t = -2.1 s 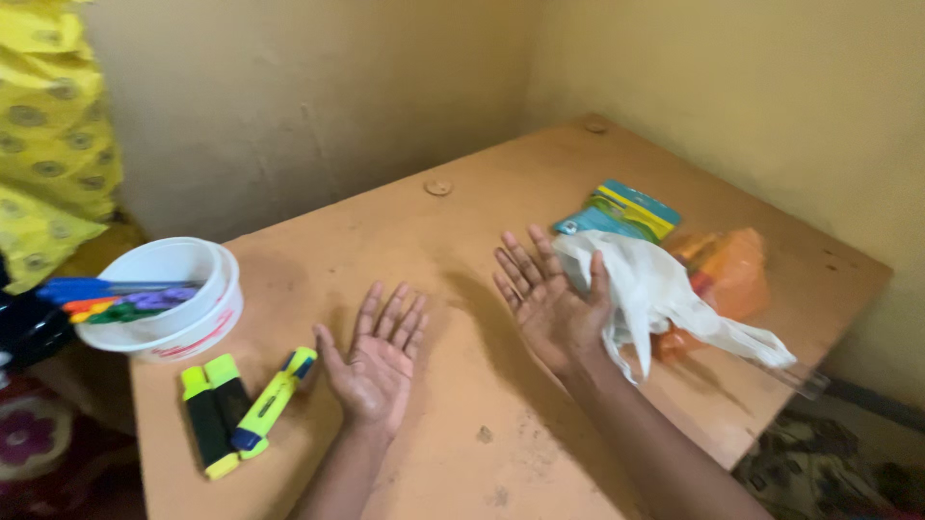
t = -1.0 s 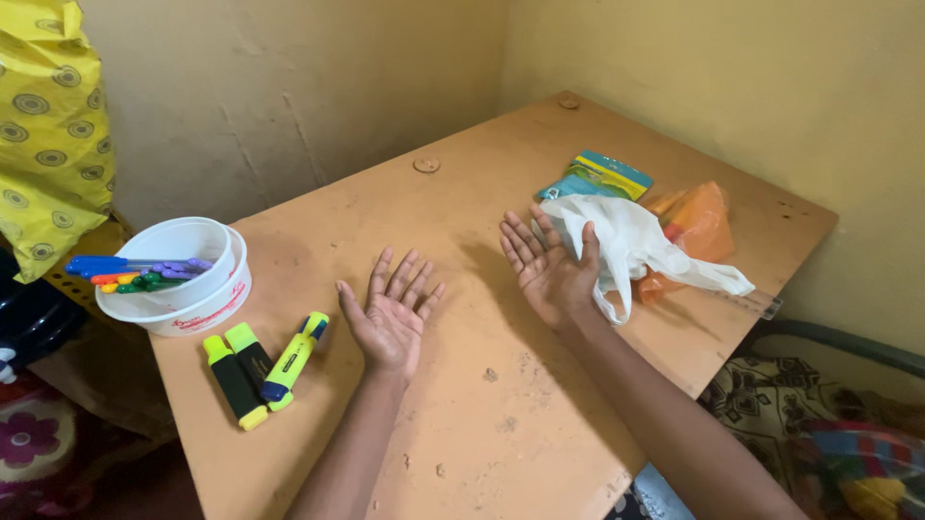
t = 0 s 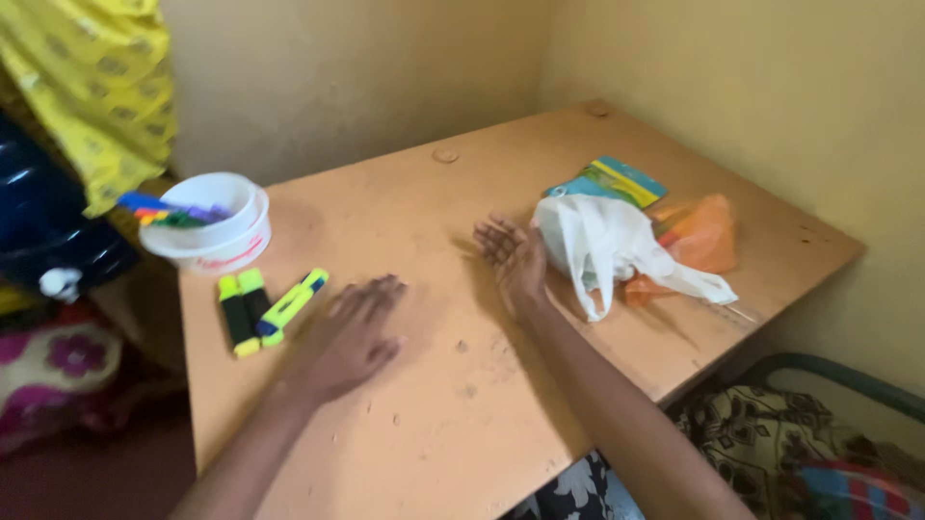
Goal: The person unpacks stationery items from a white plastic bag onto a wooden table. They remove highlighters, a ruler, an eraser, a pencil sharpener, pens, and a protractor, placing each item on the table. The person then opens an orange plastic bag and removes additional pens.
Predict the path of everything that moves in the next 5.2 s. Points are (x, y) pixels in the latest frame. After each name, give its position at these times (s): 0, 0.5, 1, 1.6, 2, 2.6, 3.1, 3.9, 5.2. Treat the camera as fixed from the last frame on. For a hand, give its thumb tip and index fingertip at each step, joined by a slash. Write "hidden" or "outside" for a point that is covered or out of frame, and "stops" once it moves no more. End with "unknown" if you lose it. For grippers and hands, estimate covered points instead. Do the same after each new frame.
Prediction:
black highlighter with yellow cap: (237, 316) (237, 316) (237, 316) (237, 316) (237, 316) (237, 316) (237, 316) hidden (408, 269)
black highlighter with pale green cap: (257, 305) (257, 305) (257, 305) (257, 305) (257, 305) (257, 305) (257, 305) (257, 305) (428, 256)
yellow and navy highlighter: (292, 302) (292, 302) (292, 302) (292, 302) (292, 302) (292, 302) (292, 302) (292, 302) (442, 257)
left hand: (397, 344)/(394, 287) (338, 293)/(323, 255) (411, 222)/(425, 202) (413, 215)/(435, 206) (399, 215)/(429, 210) (403, 223)/(433, 216) (379, 239)/(412, 230) (280, 308)/(219, 273) (437, 271)/(418, 224)
right hand: (537, 223)/(492, 218) (527, 222)/(485, 215) (540, 216)/(496, 217) (515, 217)/(478, 215) (521, 216)/(475, 211) (518, 220)/(479, 216) (498, 239)/(487, 234) (488, 241)/(492, 237) (453, 265)/(449, 250)

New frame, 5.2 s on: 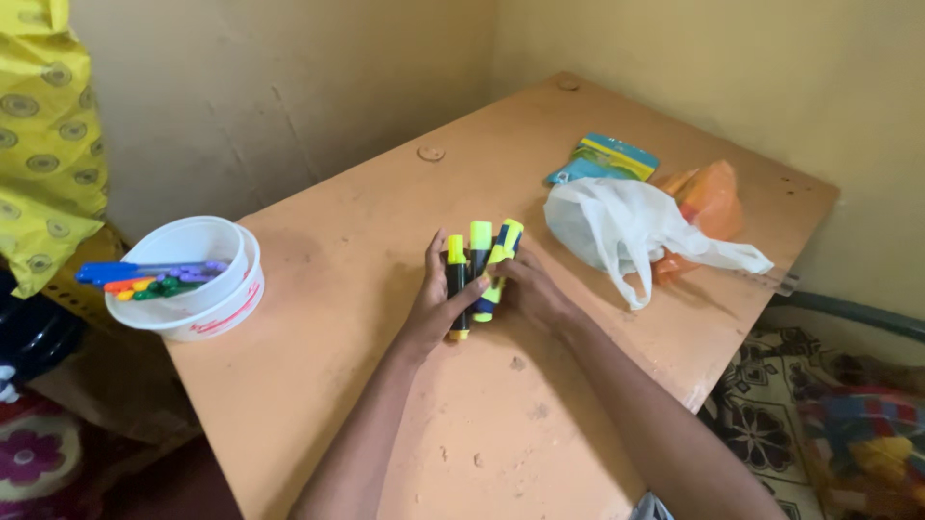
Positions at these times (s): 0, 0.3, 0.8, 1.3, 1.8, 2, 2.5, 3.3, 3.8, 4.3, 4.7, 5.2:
black highlighter with yellow cap: (458, 286) (455, 292) (454, 290) (456, 291) (453, 300) (456, 301) (448, 296) (439, 273) (442, 264) (467, 274) (460, 289) (442, 285)
black highlighter with pale green cap: (480, 269) (477, 276) (479, 273) (478, 276) (485, 282) (487, 284) (481, 272) (508, 253) (505, 256) (485, 268) (476, 279) (441, 259)
yellow and navy highlighter: (499, 267) (500, 277) (510, 263) (505, 262) (497, 269) (496, 272) (493, 273) (523, 251) (530, 252) (513, 259) (497, 269) (485, 173)
left hand: (483, 281)/(443, 232) (473, 282)/(444, 233) (469, 281)/(435, 232) (470, 283)/(437, 234) (471, 291)/(449, 243) (474, 289)/(456, 242) (465, 281)/(437, 244) (444, 261)/(455, 267) (447, 260)/(452, 248) (472, 267)/(467, 260) (478, 276)/(476, 260) (454, 269)/(452, 255)
right hand: (494, 271)/(480, 254) (492, 275)/(479, 257) (506, 251)/(489, 233) (499, 251)/(484, 235) (487, 261)/(474, 255) (487, 267)/(474, 258) (477, 272)/(471, 261) (504, 251)/(503, 245) (517, 252)/(517, 237) (500, 257)/(493, 244) (486, 273)/(484, 254) (477, 183)/(490, 181)

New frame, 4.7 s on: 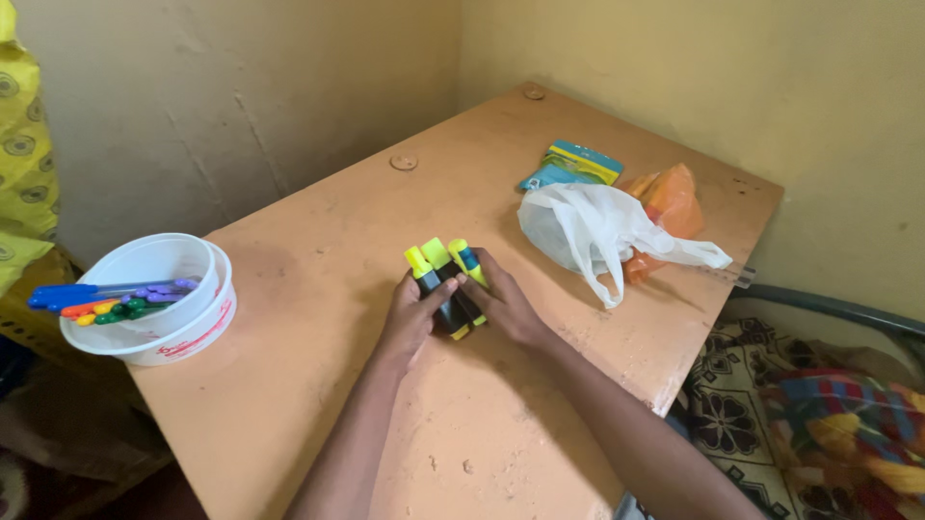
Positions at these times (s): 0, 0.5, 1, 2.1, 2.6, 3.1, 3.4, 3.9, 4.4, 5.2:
black highlighter with yellow cap: (437, 293) (420, 291) (428, 282) (412, 285) (412, 283) (407, 281) (404, 277) (404, 192) (396, 204) (404, 205)
black highlighter with pale green cap: (454, 282) (412, 258) (382, 235) (409, 233) (396, 187) (388, 183) (388, 183) (388, 183) (388, 183) (405, 189)
yellow and navy highlighter: (473, 272) (460, 179) (429, 172) (430, 181) stops
left hand: (454, 280)/(451, 264) (430, 273)/(427, 260) (434, 269)/(429, 256) (416, 266)/(402, 244) (416, 264)/(409, 246) (407, 261)/(405, 248) (388, 261)/(390, 253) (397, 259)/(393, 242) stops
right hand: (461, 277)/(459, 257) (449, 188)/(462, 185) (428, 184)/(433, 166) (449, 269)/(445, 242) (427, 217)/(437, 201) (424, 221)/(430, 204) (421, 305)/(413, 269) (414, 215)/(421, 187) (406, 223)/(413, 198) (436, 210)/(436, 199)

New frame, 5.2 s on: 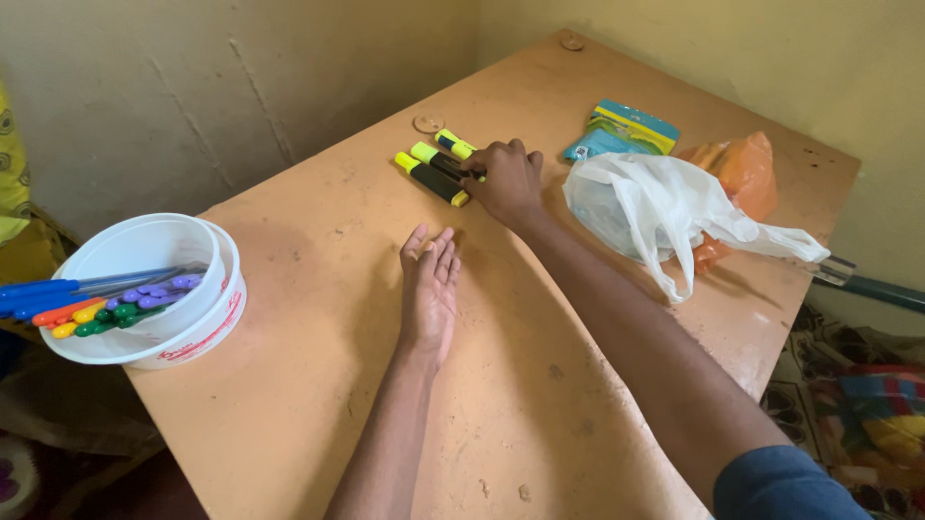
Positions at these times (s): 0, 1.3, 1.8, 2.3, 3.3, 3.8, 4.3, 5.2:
white plastic bag: (655, 208) (655, 208) (655, 208) (655, 208) (645, 211) (598, 244) (590, 272) (600, 317)
left hand: (430, 247)/(426, 225) (425, 249)/(424, 226) (424, 248)/(423, 225) (425, 247)/(424, 225) (500, 304)/(510, 274) (675, 317)/(565, 228) (487, 232)/(495, 222) (541, 323)/(566, 297)
right hand: (469, 185)/(469, 171) (477, 180)/(479, 166) (443, 199)/(449, 184) (455, 190)/(464, 176) (730, 223)/(735, 215) (673, 181)/(660, 187) (691, 225)/(685, 229) (755, 333)/(737, 314)

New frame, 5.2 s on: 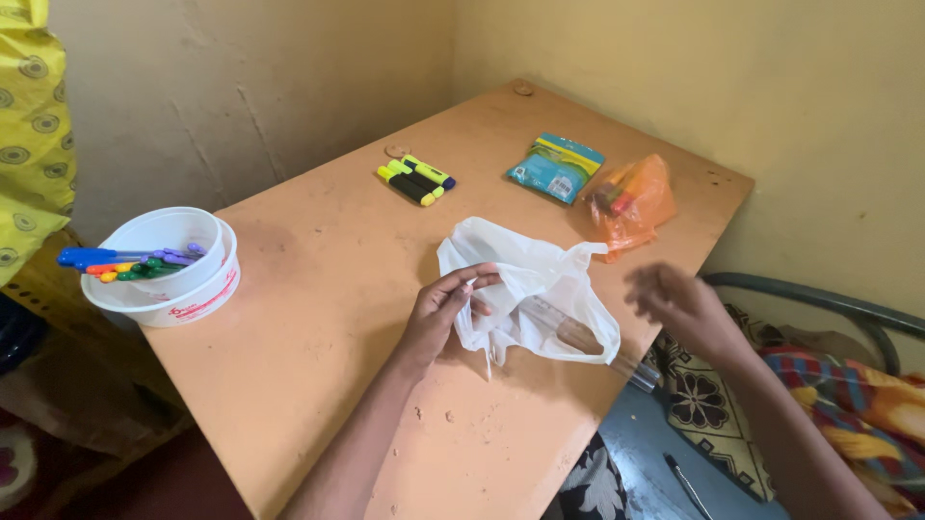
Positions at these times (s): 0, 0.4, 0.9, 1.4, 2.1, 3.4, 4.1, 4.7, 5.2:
white plastic bag: (523, 289) (514, 301) (517, 302) (507, 300) (513, 274) (507, 290) (495, 276) stops
clear plastic ruler: (578, 335) (573, 342) (590, 340) (471, 248) (336, 142) (321, 200) (356, 213) (344, 246) (334, 270)
left hand: (470, 286)/(491, 269) (451, 274)/(466, 257) (455, 278)/(471, 264) (459, 285)/(474, 278) (469, 306)/(480, 294) (466, 278)/(466, 250) (359, 250)/(355, 223) (344, 253)/(336, 244) (328, 261)/(334, 251)
right hand: (635, 293)/(627, 283) (627, 381)/(618, 349) (689, 392)/(677, 378) unknown

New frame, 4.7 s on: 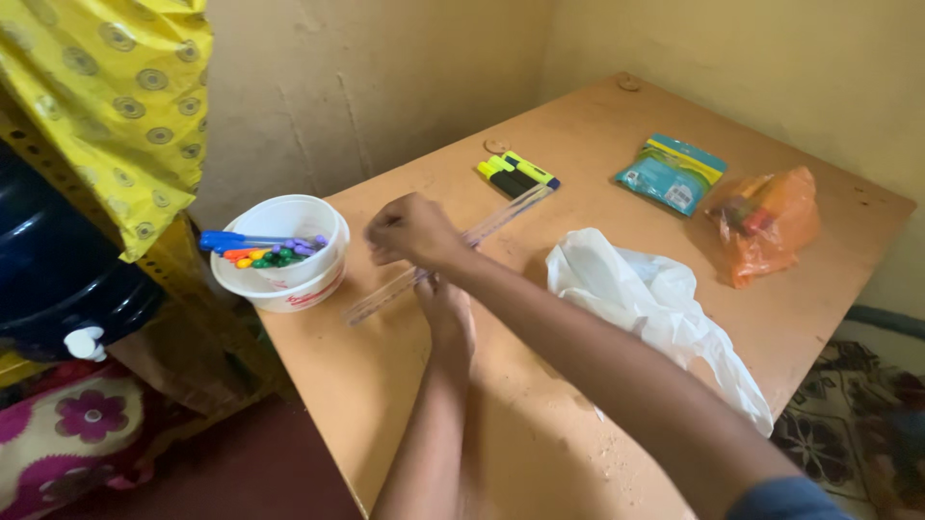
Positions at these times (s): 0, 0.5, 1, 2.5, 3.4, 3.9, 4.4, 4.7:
clear plastic ruler: (451, 253) (430, 277) (419, 281) (441, 251) (376, 206) (376, 210) (369, 210) (369, 210)
stacked white tubs holding pens: (285, 254) (284, 255) (521, 120) (583, 134) stops
left hand: (451, 260)/(440, 249) (431, 266)/(434, 256) (442, 258)/(441, 247) (424, 246)/(429, 229) (409, 255)/(417, 239) (396, 264)/(406, 241) (379, 260)/(395, 236) (411, 255)/(422, 234)
right hand: (371, 234)/(375, 243) (328, 249)/(342, 261) (567, 137)/(568, 137) (490, 219)/(487, 225) (416, 186)/(414, 193) (418, 185)/(419, 188) (455, 228)/(451, 228) (527, 345)/(516, 333)

